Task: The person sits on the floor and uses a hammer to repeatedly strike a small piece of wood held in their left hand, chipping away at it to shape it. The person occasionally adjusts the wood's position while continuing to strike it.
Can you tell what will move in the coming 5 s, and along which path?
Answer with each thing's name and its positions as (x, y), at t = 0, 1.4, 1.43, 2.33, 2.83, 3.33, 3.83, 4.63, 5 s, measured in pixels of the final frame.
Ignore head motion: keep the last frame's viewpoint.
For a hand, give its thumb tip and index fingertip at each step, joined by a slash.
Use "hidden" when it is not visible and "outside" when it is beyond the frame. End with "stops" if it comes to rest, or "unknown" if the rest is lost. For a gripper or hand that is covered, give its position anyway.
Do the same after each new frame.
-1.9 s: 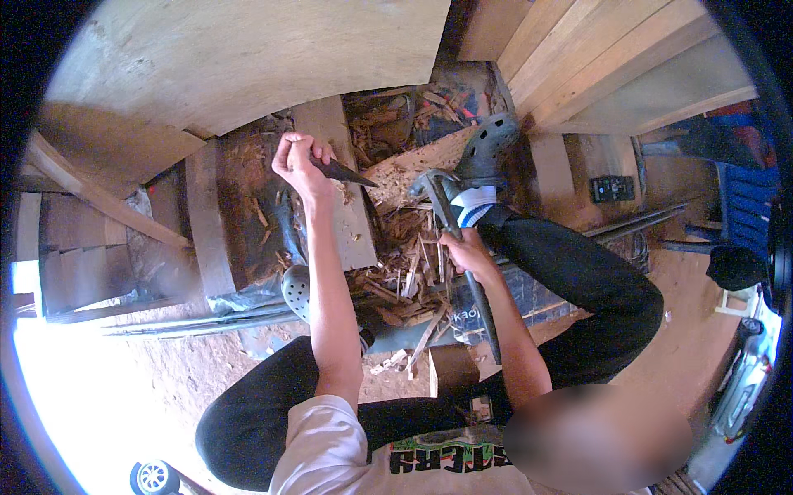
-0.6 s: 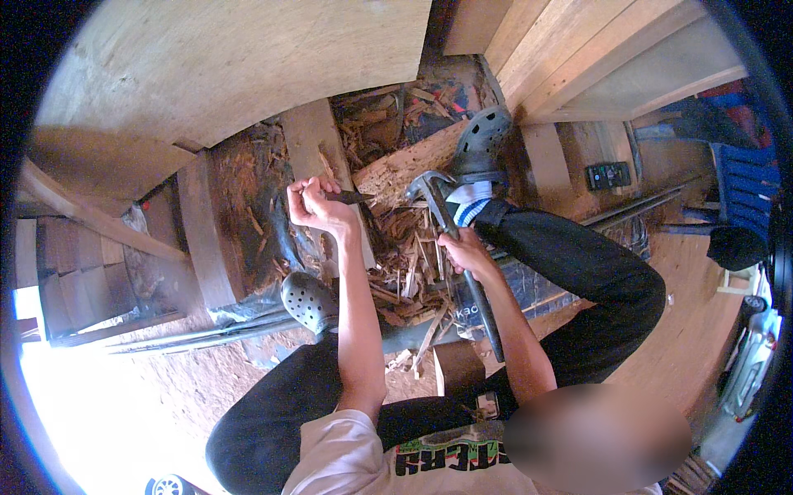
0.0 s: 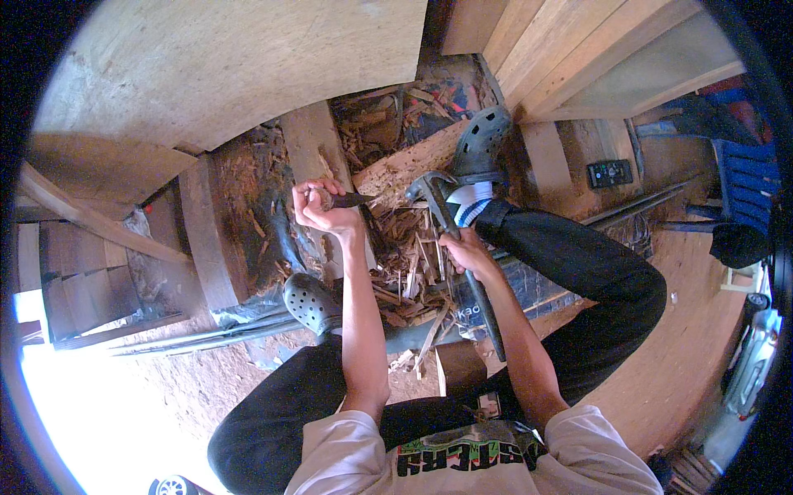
metal claw hammer: (461, 245) (524, 188) (534, 189) (533, 198) (693, 257) (511, 208) (470, 217) (443, 224) (442, 225)
wooden-handled chisel: (337, 199) (391, 169) (391, 163) (394, 159) (398, 159) (401, 160) (392, 169) (367, 154) (357, 135)
left hand: (308, 194)/(320, 188) (409, 161)/(395, 164) (411, 158)/(397, 161) (405, 164)/(393, 156) (405, 163)/(399, 158) (413, 169)/(403, 153) (408, 172)/(402, 158) (388, 138)/(376, 149) (377, 123)/(369, 125)
right hand: (439, 236)/(445, 244) (498, 200)/(503, 205) (512, 195)/(513, 198) (490, 193)/(496, 224) (673, 220)/(642, 248) (494, 225)/(507, 238) (455, 217)/(466, 230) (420, 208)/(436, 216) (422, 210)/(434, 220)

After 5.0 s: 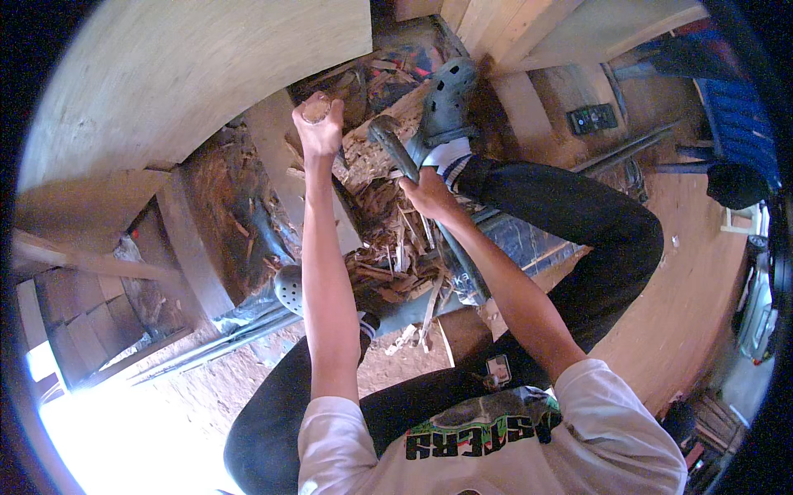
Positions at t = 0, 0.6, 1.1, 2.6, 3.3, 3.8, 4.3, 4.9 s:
metal claw hammer: (424, 192) (414, 203) (413, 206) (407, 204) (417, 197) (421, 195) stops
wooden-handled chisel: (318, 116) (327, 135) (323, 128) (304, 134) (304, 161) (308, 159) stops
left hand: (337, 101)/(330, 103) (356, 121)/(349, 136) (339, 110)/(339, 120) (301, 99)/(301, 110) (307, 136)/(305, 147) (305, 127)/(303, 137) (307, 133)/(306, 141) (321, 134)/(317, 143)
right hand: (401, 180)/(415, 188) (390, 191)/(406, 200) (391, 192)/(406, 196) (385, 191)/(402, 196) (392, 186)/(410, 190) (399, 180)/(414, 182) stops

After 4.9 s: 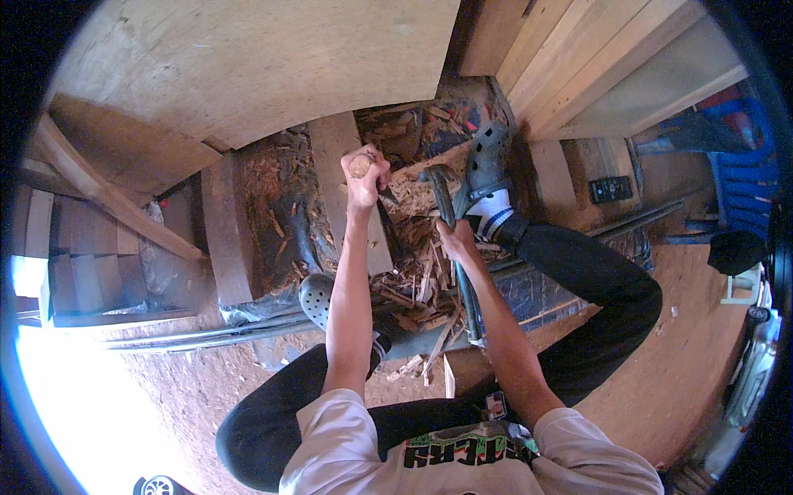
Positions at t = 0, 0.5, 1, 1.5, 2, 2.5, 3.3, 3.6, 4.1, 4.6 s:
metal claw hammer: (454, 235) (455, 233) (535, 208) (470, 228) (560, 199) (543, 187) (474, 249) (467, 247) stops
wooden-handled chisel: (370, 174) (378, 176) (392, 174) (406, 173) (411, 172) (405, 167) (398, 152) (402, 147) (379, 164) (379, 162)
left hand: (386, 159)/(379, 167) (400, 168)/(395, 176) (414, 173)/(400, 182) (429, 175)/(419, 180) (429, 175)/(417, 183) (426, 173)/(416, 179) (419, 154)/(407, 163) (416, 131)/(411, 134) (391, 152)/(387, 156) (400, 158)/(394, 159)
right hand: (436, 220)/(444, 229) (438, 221)/(448, 225) (513, 210)/(518, 225) (453, 219)/(459, 222) (512, 207)/(516, 215) (508, 209)/(517, 231) (453, 236)/(462, 244) (447, 235)/(456, 245) stops

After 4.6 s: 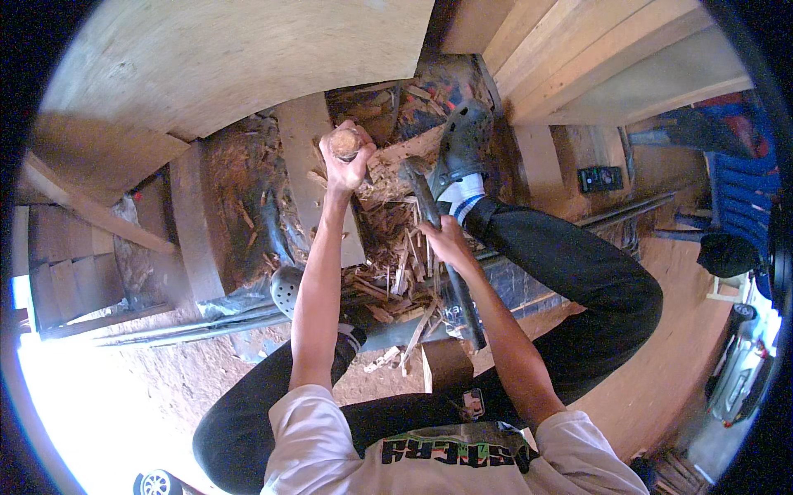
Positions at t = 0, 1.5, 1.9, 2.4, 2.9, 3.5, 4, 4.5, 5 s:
metal claw hammer: (439, 235) (590, 241) (456, 213) (639, 299) (582, 210) (488, 222) (444, 218) stops
wooden-handled chisel: (348, 148) (385, 159) (392, 159) (398, 158) (400, 155) (386, 158) (383, 130) (376, 115) (341, 131)
left hand: (371, 145)/(364, 145) (404, 169)/(391, 164) (409, 168)/(399, 162) (411, 170)/(398, 160) (414, 168)/(403, 157) (402, 163)/(393, 158) (393, 132)/(391, 134) (389, 113)/(386, 115) (363, 117)/(350, 137)
right hand: (418, 224)/(428, 234) (549, 258)/(550, 259) (434, 211)/(442, 215) (583, 269)/(588, 283) (524, 221)/(542, 226) (469, 220)/(472, 229) (431, 207)/(440, 210) stops

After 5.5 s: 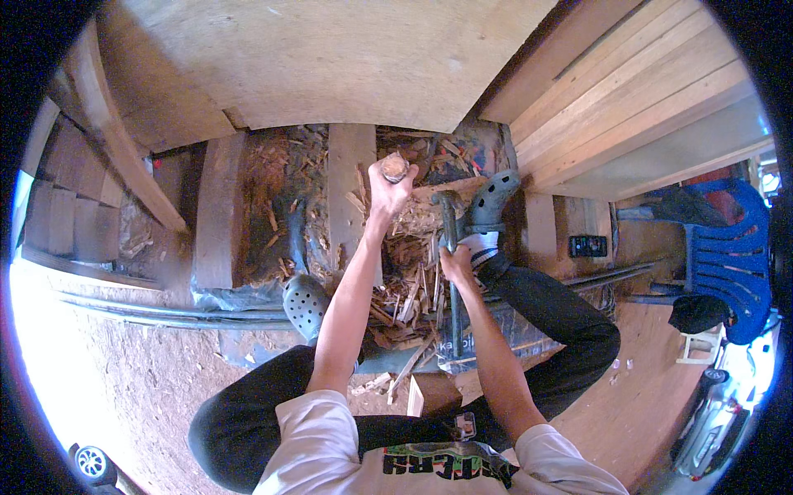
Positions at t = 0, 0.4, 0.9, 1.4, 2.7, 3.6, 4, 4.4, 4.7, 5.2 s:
metal claw hammer: (452, 257) (451, 257) (452, 258) (467, 274) (564, 278) (493, 249) (494, 298) (469, 299) (471, 295) (494, 281)
wooden-handled chisel: (394, 171) (408, 171) (378, 182) (404, 173) (431, 184) (443, 191) (376, 166) (318, 177) (352, 173) (390, 173)
left hand: (415, 168)/(404, 178) (425, 176)/(415, 178) (393, 168)/(386, 176) (432, 178)/(414, 182) (445, 191)/(435, 189) (452, 198)/(445, 193) (382, 151)/(384, 158) (297, 147)/(292, 165) (372, 153)/(354, 163) (406, 168)/(397, 177)
right hand: (442, 247)/(447, 252) (443, 244)/(449, 251) (444, 243)/(452, 248) (456, 264)/(458, 269) (524, 253)/(533, 271) (483, 251)/(488, 255) (481, 302)/(490, 304) (450, 303)/(457, 306) (451, 304)/(459, 304) (468, 294)/(475, 298)

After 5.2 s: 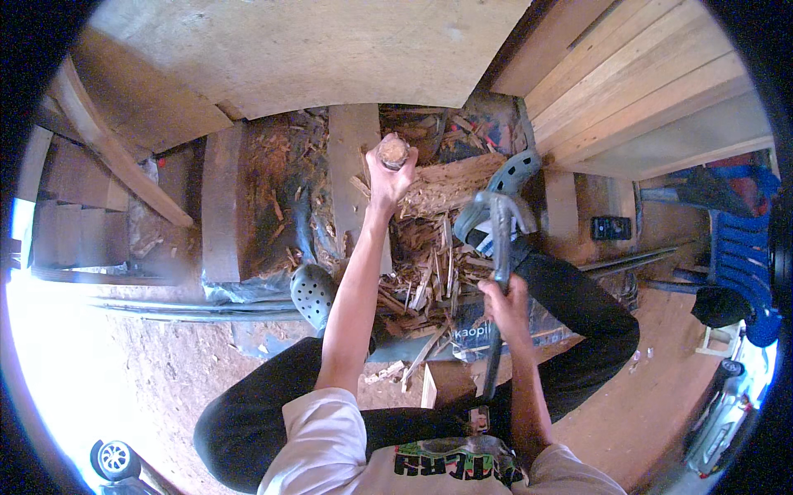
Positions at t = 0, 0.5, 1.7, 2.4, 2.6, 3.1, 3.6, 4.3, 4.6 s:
metal claw hammer: (502, 278) (466, 235) (463, 291) (462, 256) (479, 273) stops
wooden-handled chisel: (393, 155) (416, 160) (321, 202) (417, 235) stops
left hand: (411, 149)/(401, 159) (432, 162)/(424, 166) (328, 187)/(323, 182) (394, 238)/(387, 234) (414, 254)/(437, 253) (463, 277)/(473, 268) (446, 293)/(450, 277) (442, 296)/(437, 303) (450, 295)/(440, 298)
right hand: (481, 283)/(489, 287) (463, 219)/(468, 232) (435, 262)/(442, 258) (432, 229)/(443, 212) (451, 248)/(429, 240) (513, 246)/(494, 214) (513, 261)/(484, 242) (507, 277)/(486, 245) (514, 281)/(497, 249)

